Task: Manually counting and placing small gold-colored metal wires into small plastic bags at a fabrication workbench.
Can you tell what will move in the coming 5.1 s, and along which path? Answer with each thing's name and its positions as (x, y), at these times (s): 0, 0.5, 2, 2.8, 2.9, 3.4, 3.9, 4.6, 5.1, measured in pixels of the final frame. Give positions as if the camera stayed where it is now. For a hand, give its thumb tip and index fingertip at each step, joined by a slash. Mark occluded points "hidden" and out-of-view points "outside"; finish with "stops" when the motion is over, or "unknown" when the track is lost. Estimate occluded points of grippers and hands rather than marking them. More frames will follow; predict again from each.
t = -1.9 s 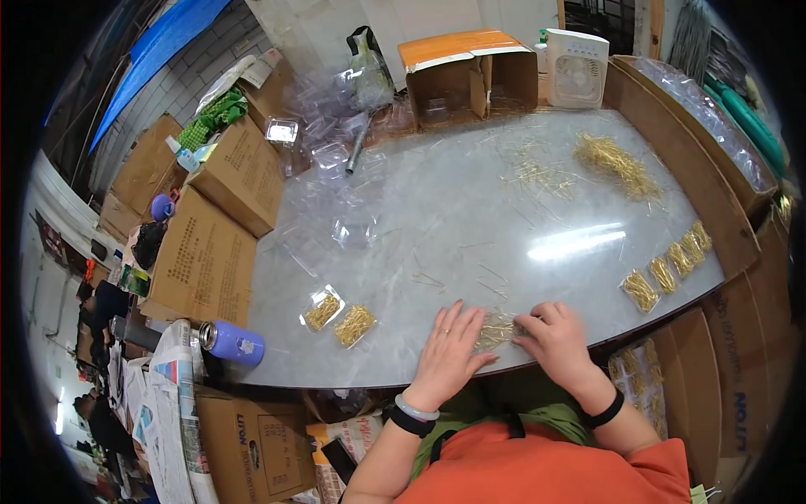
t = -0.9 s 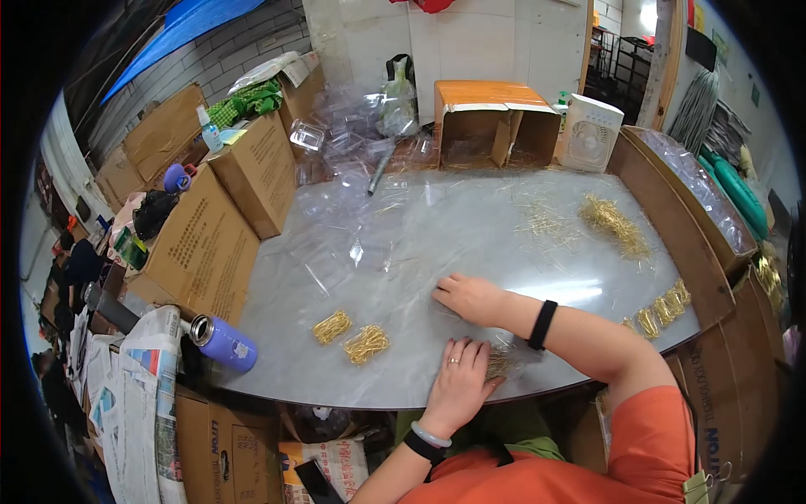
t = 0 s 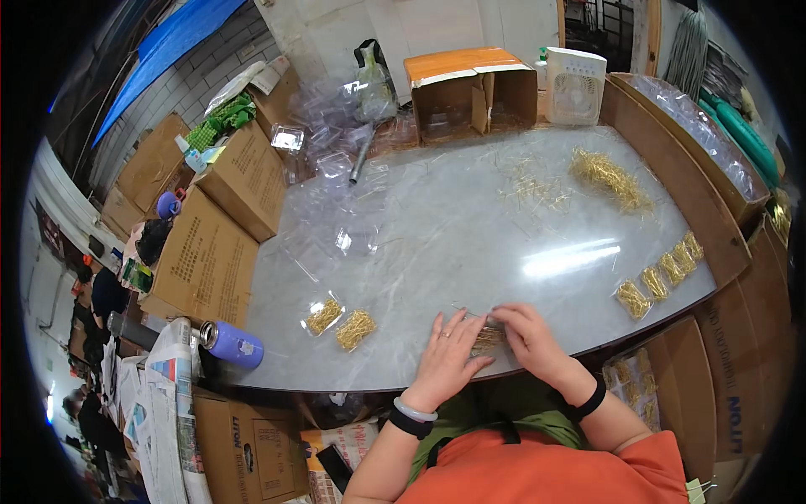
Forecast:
small bunch of gold wires: (489, 335) (468, 343) (473, 341) (472, 338) (471, 339) (495, 338) (491, 339) (472, 354) (481, 349)
left hand: (489, 361)/(480, 315) (461, 369)/(455, 320) (476, 368)/(454, 307) (458, 352)/(452, 321) (454, 353)/(449, 324) (483, 355)/(480, 312) (489, 353)/(486, 322) (469, 368)/(465, 334) (478, 356)/(477, 323)
right hand: (495, 338)/(490, 315) (485, 357)/(477, 323) (492, 358)/(484, 316) (486, 354)/(477, 326) (486, 354)/(476, 326) (517, 350)/(510, 309) (503, 351)/(497, 319) (507, 358)/(485, 344) (502, 356)/(486, 332)

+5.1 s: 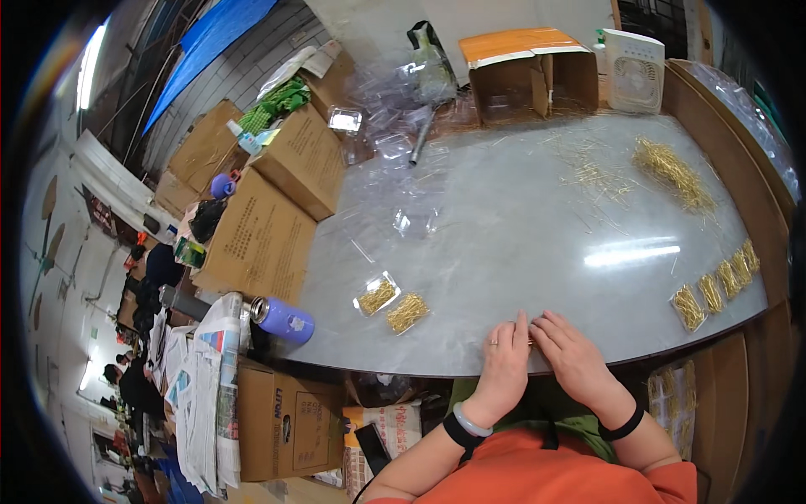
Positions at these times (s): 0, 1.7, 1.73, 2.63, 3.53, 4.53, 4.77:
small bunch of gold wires: (530, 344) (542, 319) (539, 320) (508, 374) (532, 335) stops
clear plastic blister tray: hidden (523, 402) (522, 401) (510, 366) (532, 334) (534, 340) (537, 340)
left hand: (526, 350)/(529, 317) (507, 407)/(506, 386) (508, 404)/(505, 387) (509, 382)/(510, 342) (531, 361)/(515, 323) (529, 359)/(509, 324) (540, 362)/(518, 324)
right hand: (551, 353)/(537, 327) (568, 332)/(553, 310) (565, 334)/(549, 312) (531, 382)/(517, 364) (557, 347)/(557, 321) (552, 360)/(558, 345) (563, 321)/(563, 307)

